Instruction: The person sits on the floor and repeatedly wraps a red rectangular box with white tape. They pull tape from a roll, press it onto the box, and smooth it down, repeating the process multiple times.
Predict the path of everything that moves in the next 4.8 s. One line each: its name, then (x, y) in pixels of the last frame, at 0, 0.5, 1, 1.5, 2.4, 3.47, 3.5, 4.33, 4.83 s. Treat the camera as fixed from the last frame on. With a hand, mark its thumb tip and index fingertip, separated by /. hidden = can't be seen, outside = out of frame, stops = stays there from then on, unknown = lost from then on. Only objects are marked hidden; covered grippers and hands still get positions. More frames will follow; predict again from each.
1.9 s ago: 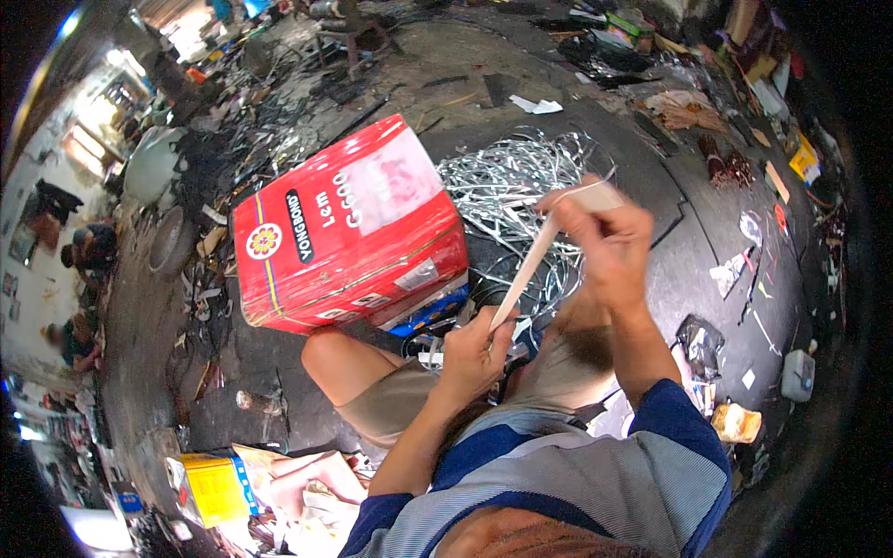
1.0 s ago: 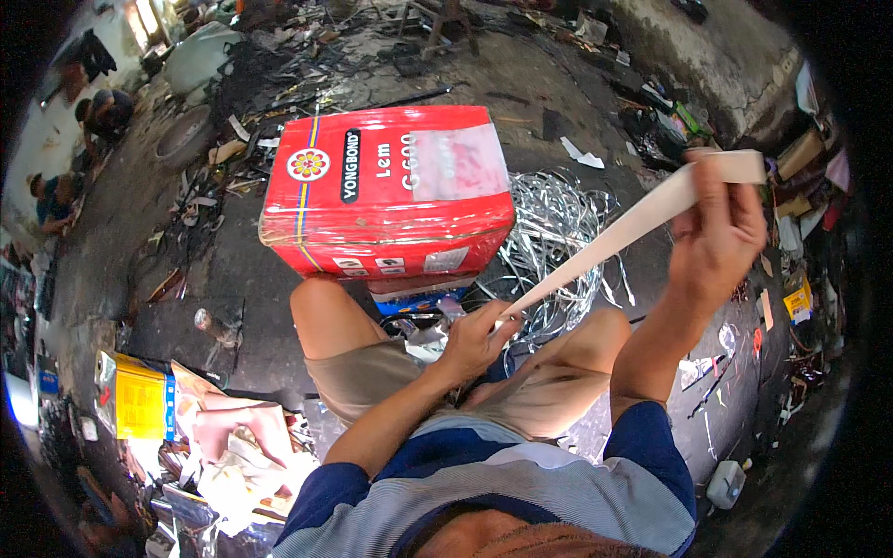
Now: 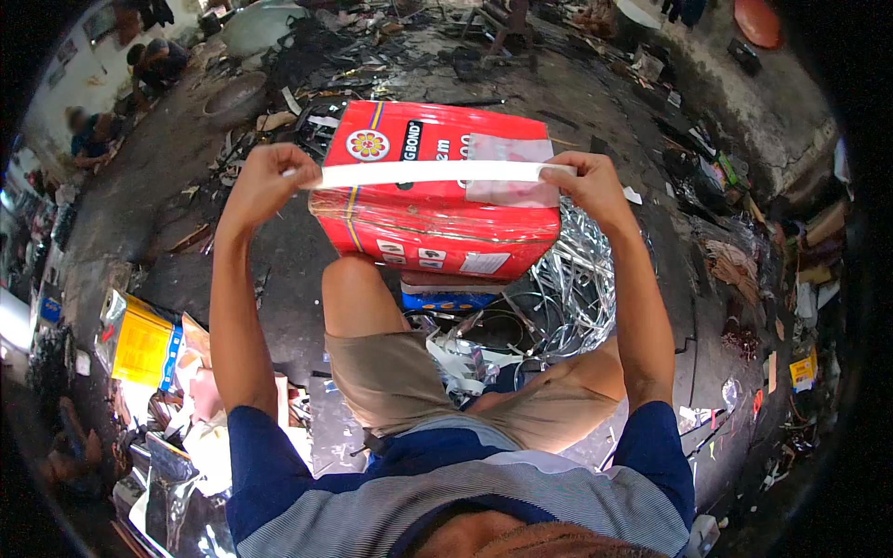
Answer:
white and silver strip: (433, 172) (411, 171) (412, 171) (402, 172) (415, 178) (533, 227) (540, 233) (557, 241) (539, 281)
left hand: (315, 174)/(316, 171) (526, 180)/(526, 164) (524, 190)/(522, 183) (523, 184)/(519, 179) (550, 183)/(548, 180) (546, 185)/(545, 185) (550, 185)/(549, 185) (548, 185)/(554, 183) (540, 198)/(557, 178)
right hand: (546, 173)/(545, 172) (537, 178)/(539, 171) (543, 192)/(542, 184) (537, 184)/(546, 179) (563, 178)/(566, 196) (507, 274)/(508, 281) (508, 280)/(509, 287) (532, 282)/(535, 287) (552, 301)/(552, 303)

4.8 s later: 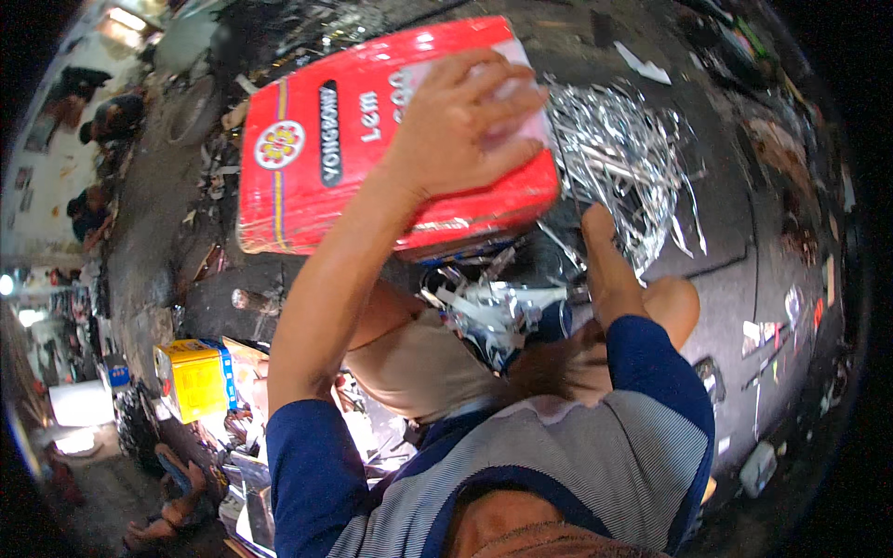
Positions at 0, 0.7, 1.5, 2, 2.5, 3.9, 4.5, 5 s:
white and silver strip: hidden hidden (555, 301) (497, 318) hidden (537, 315) (369, 153) (336, 151)
left hand: (521, 127)/(538, 93) (544, 134)/(556, 85) (575, 313)/(591, 273) (478, 317)/(482, 305) (533, 329)/(525, 323) (488, 343)/(481, 305) (353, 99)/(330, 59) (500, 116)/(494, 101)
right hand: (588, 209)/(589, 211) (552, 229)/(556, 234) (561, 313)/(553, 319) (705, 156)/(740, 131) (578, 308)/(582, 289) (626, 322)/(633, 296) (488, 108)/(489, 83) (523, 118)/(525, 102)

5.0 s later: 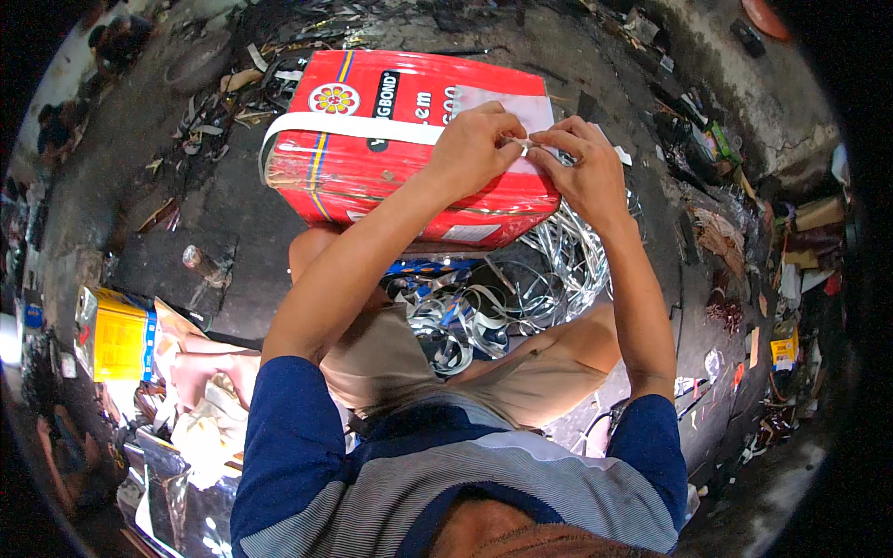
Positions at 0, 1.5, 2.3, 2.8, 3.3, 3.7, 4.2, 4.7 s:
white and silver strip: (377, 128) (378, 133) (384, 139) (392, 152) (507, 196) (496, 225) (562, 222) hidden
left hand: (518, 147)/(517, 135) (528, 144)/(523, 138) (540, 142)/(540, 139) (540, 144)/(539, 142) (537, 143)/(540, 140) (532, 159)/(555, 150) (558, 147)/(566, 140) (541, 144)/(545, 129)
right hand: (539, 152)/(542, 142) (541, 134)/(548, 153) (548, 103)/(548, 116) (500, 202)/(497, 208) (491, 243)/(500, 252) (516, 255)/(519, 258) (586, 237)/(579, 240) (451, 312)/(454, 314)

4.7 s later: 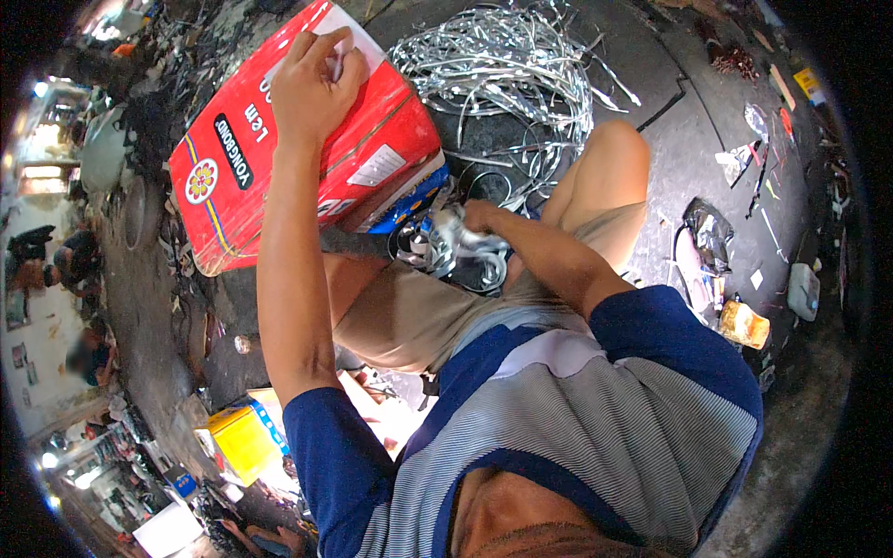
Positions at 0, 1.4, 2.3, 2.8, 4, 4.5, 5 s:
white and silver strip: (449, 226) (268, 145) (233, 172) (243, 168) (250, 162) (275, 170) (411, 96)
left hand: (355, 51)/(349, 36) (185, 166)/(154, 153) (346, 79)/(340, 77) (339, 72)/(336, 75) (356, 48)/(354, 48) (353, 52)/(354, 47) (350, 58)/(353, 51)
right hand: (467, 224)/(473, 222) (340, 74)/(336, 62) (358, 68)/(355, 57) (361, 54)/(365, 44) (337, 2)/(364, 6) (411, 79)/(414, 86) (454, 133)/(459, 136)

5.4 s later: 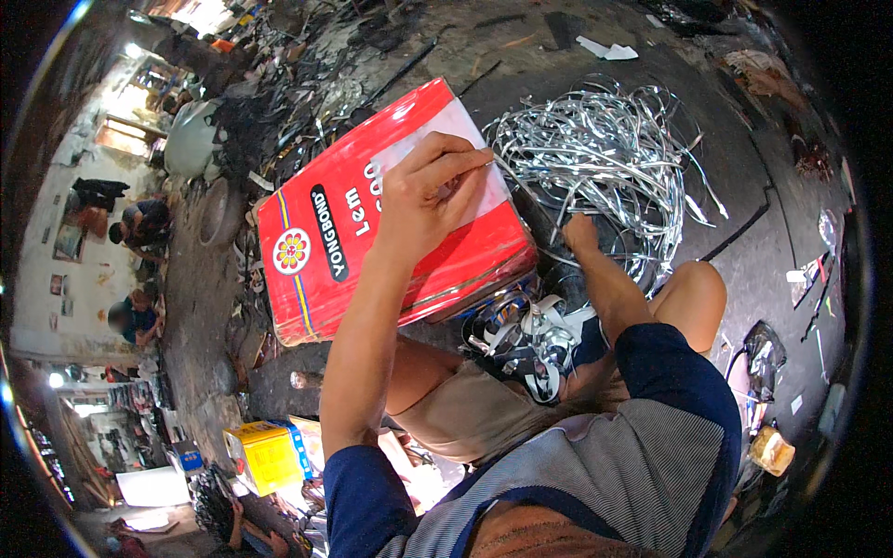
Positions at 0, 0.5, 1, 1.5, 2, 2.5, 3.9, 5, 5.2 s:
white and silver strip: (533, 198) (556, 205) (598, 163) hidden hidden hidden hidden hidden hidden
white and silver strip: hidden hidden hidden (509, 327) (552, 340) (552, 341) (338, 243) stops
left hand: (477, 173)/(487, 158) (494, 188)/(500, 155) (494, 180)/(495, 146) (481, 180)/(483, 148) (578, 330)/(585, 271) (484, 377)/(481, 375) (468, 180)/(459, 170) (483, 156)/(480, 152) (488, 157)/(485, 153)
right hand: (569, 226)/(573, 225) (591, 224)/(596, 222) (619, 156)/(620, 163) (527, 332)/(528, 322) (540, 364)/(549, 334) (630, 334)/(628, 322) (484, 182)/(488, 166) (494, 128)/(516, 145) (516, 126)/(519, 140)

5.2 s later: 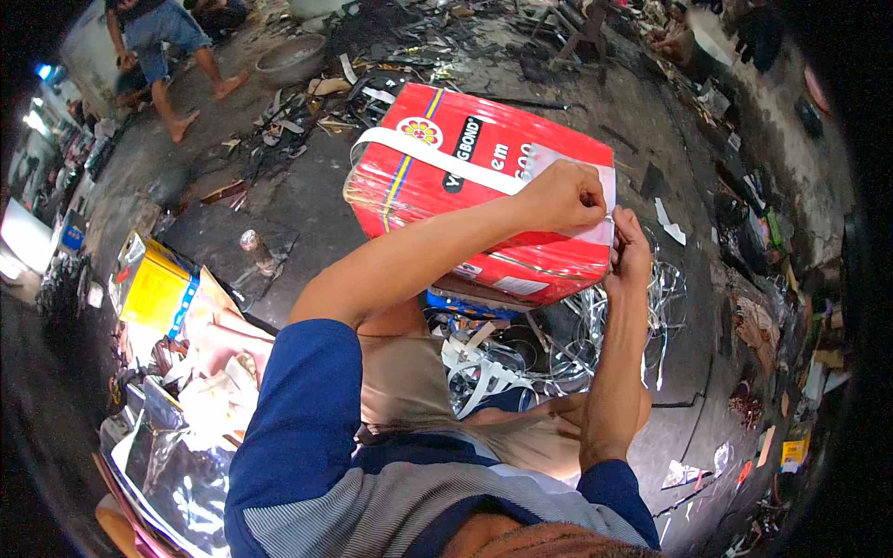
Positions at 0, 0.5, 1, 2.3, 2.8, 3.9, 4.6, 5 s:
white and silver strip: (446, 162) (467, 167) (461, 169) (561, 259) (551, 294) hidden hidden hidden
white and silver strip: hidden hidden hidden hidden hidden (438, 345) (490, 300) (410, 234)
left hand: (603, 213)/(601, 209) (603, 206)/(602, 203) (601, 207)/(599, 204) (595, 208)/(609, 205) (596, 216)/(626, 207) (593, 235)/(616, 209) (439, 269)/(470, 247) (310, 159)/(317, 133)
right hand: (625, 213)/(620, 222) (626, 172)/(628, 190) (603, 200)/(602, 201) (548, 300)/(554, 300) (573, 327)/(572, 331) (436, 374)/(443, 356) (506, 347)/(517, 337) (504, 382)/(522, 366)

